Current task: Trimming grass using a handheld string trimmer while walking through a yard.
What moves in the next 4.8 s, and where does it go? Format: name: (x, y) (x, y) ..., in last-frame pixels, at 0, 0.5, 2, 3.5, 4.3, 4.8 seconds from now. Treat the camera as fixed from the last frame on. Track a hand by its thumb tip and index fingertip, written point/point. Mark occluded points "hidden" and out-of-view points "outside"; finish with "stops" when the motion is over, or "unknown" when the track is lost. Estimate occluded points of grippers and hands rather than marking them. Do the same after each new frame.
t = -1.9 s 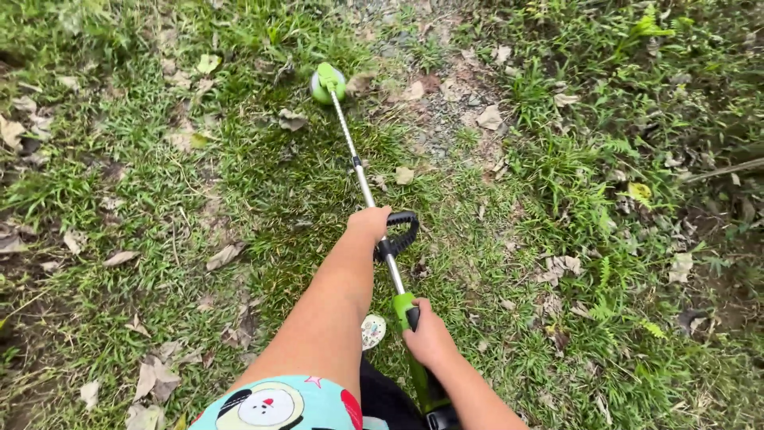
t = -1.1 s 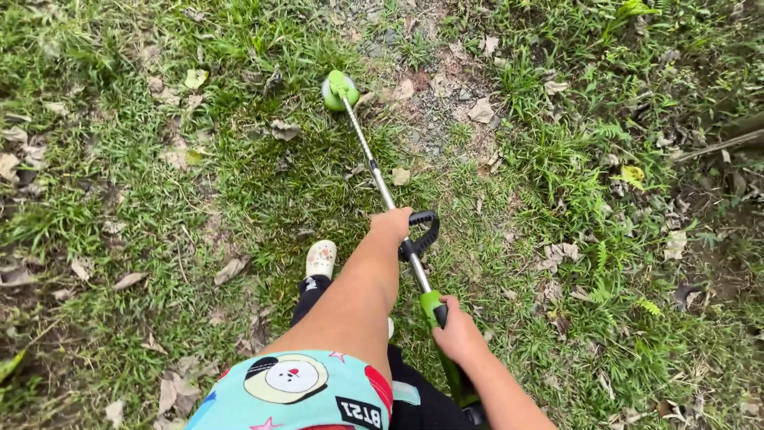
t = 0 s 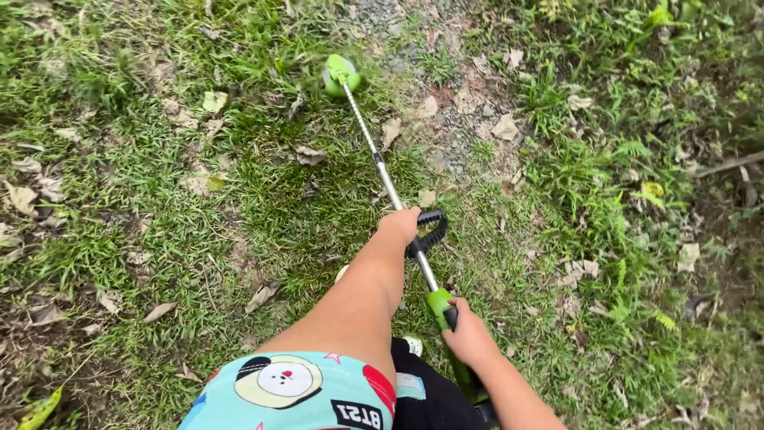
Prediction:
green and silver string trimmer: (396, 202) (350, 189) (363, 167) (289, 155) (340, 234) (363, 260)
left hand: (410, 226)/(415, 229) (363, 210)/(380, 192) (385, 186)/(389, 186) (313, 174)/(319, 176) (363, 251)/(367, 248) (390, 290)/(390, 279)
right hand: (446, 334)/(449, 303) (423, 307)/(421, 279) (441, 270)/(437, 244) (371, 256)/(368, 230) (431, 332)/(424, 301) (446, 375)/(441, 343)

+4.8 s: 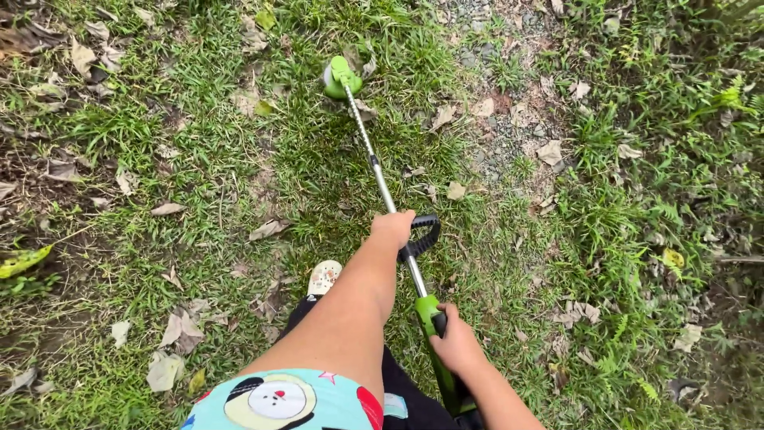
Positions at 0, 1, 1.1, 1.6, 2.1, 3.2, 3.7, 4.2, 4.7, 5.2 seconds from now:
green and silver string trimmer: (389, 203) (361, 200) (365, 200) (400, 205) (424, 203) (429, 166) (452, 186) (457, 211) (453, 230) (444, 224)
left hand: (406, 240)/(408, 231) (378, 221)/(378, 229) (379, 230)/(382, 228) (411, 234)/(413, 239) (438, 224)/(437, 233) (438, 199)/(438, 201) (455, 218)/(459, 220) (460, 246)/(466, 247) (459, 265)/(462, 265) (447, 257)/(451, 257)
right hand: (434, 338)/(438, 308) (407, 334)/(411, 301) (410, 336)/(414, 303) (429, 347)/(436, 315) (449, 344)/(454, 312) (442, 300)/(452, 278) (450, 326)/(462, 301) (454, 357)/(466, 331) (458, 378)/(468, 348) (450, 367)/(461, 339)

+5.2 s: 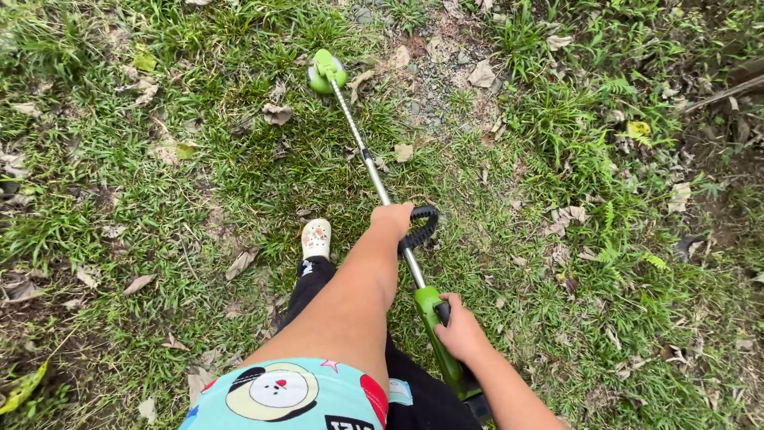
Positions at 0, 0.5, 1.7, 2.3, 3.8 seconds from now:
green and silver string trimmer: (384, 197) (376, 182) (360, 148) (349, 134) (233, 82)
left hand: (401, 226)/(406, 224) (392, 211)/(396, 211) (380, 178)/(382, 179) (365, 162)/(370, 163) (264, 109)/(270, 108)
right hand: (437, 328)/(440, 297) (421, 313)/(426, 283) (396, 277)/(404, 251) (389, 260)/(397, 233) (304, 187)/(310, 168)

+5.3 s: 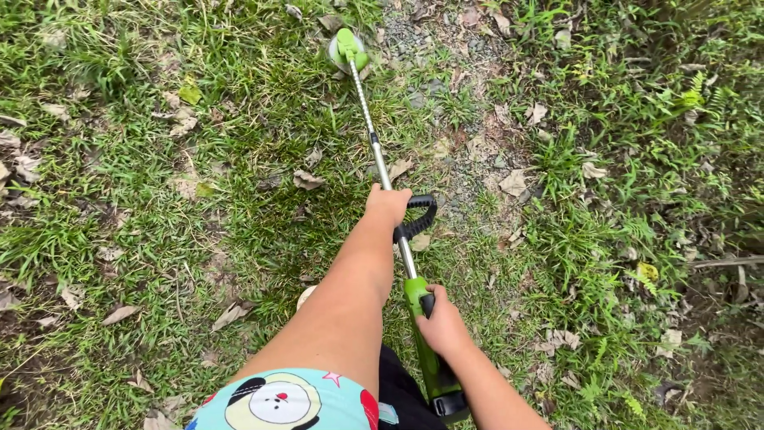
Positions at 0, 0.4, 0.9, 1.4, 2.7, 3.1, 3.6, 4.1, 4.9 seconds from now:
green and silver string trimmer: (386, 182) (371, 194) (314, 198) (285, 215) (360, 278) (385, 275) (372, 251) (339, 186) (308, 142)
left hand: (395, 209)/(403, 211) (383, 221)/(390, 223) (332, 227)/(339, 226) (312, 243)/(318, 242) (378, 301)/(387, 301) (399, 297)/(406, 297) (387, 278)/(394, 275) (352, 219)/(361, 218) (325, 171)/(331, 171)
right hand: (419, 318)/(427, 289) (404, 331)/(414, 303) (361, 336)/(369, 308) (351, 344)/(357, 314) (424, 416)/(424, 379) (432, 418)/(436, 383) (421, 391)/(425, 361) (382, 328)/(389, 301) (344, 282)/(355, 257)

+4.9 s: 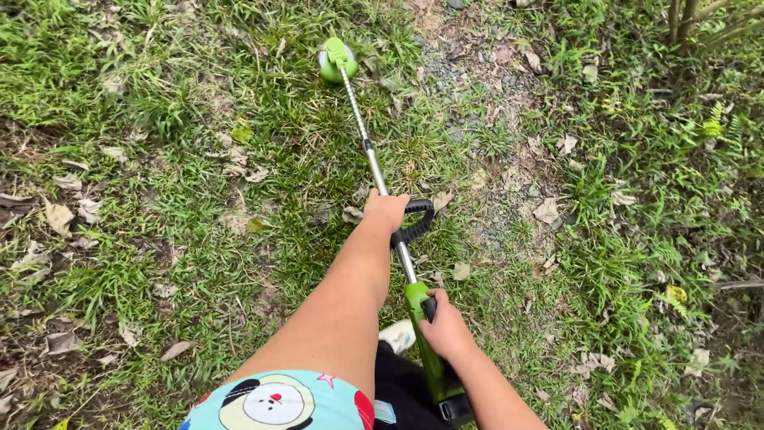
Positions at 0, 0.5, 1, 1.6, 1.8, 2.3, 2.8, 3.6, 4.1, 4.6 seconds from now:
green and silver string trimmer: (381, 188) (353, 185) (324, 179) (333, 167) (351, 164) (361, 180) (378, 210) (381, 227) (393, 201) (385, 153)
left hand: (398, 214)/(400, 213) (369, 213)/(377, 211) (344, 204)/(350, 206) (351, 194)/(357, 193) (364, 194)/(371, 191) (382, 206)/(387, 200) (400, 234)/(409, 229) (402, 241)/(409, 240) (413, 219)/(418, 221) (406, 167)/(399, 170)
right hand: (422, 322)/(427, 295) (416, 315)/(417, 287) (393, 302)/(394, 276) (393, 292)/(395, 267) (404, 291)/(407, 265) (423, 304)/(424, 279) (467, 321)/(460, 291) (479, 333)/(468, 304) (478, 312)/(471, 283) (449, 275)/(448, 248)

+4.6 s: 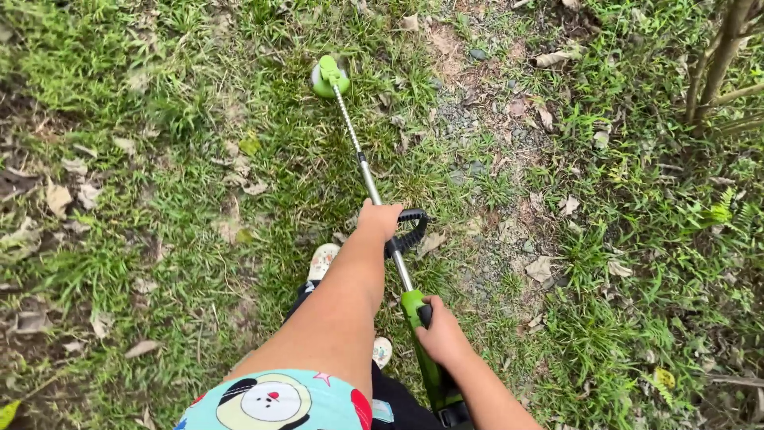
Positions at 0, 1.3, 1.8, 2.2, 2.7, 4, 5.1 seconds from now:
green and silver string trimmer: (375, 196) (401, 154) (395, 158) (377, 157) (344, 153) (330, 75) (320, 4)
left hand: (394, 213)/(387, 214) (412, 183)/(415, 187) (415, 174)/(405, 175) (389, 189)/(393, 190) (360, 181)/(367, 182) (353, 109)/(354, 107) (342, 34)/(343, 34)
right hand: (417, 330)/(422, 301) (415, 293)/(425, 269) (418, 296)/(427, 271) (415, 288)/(421, 264) (399, 281)/(402, 256) (394, 182)/(396, 166) (373, 108)/(379, 98)

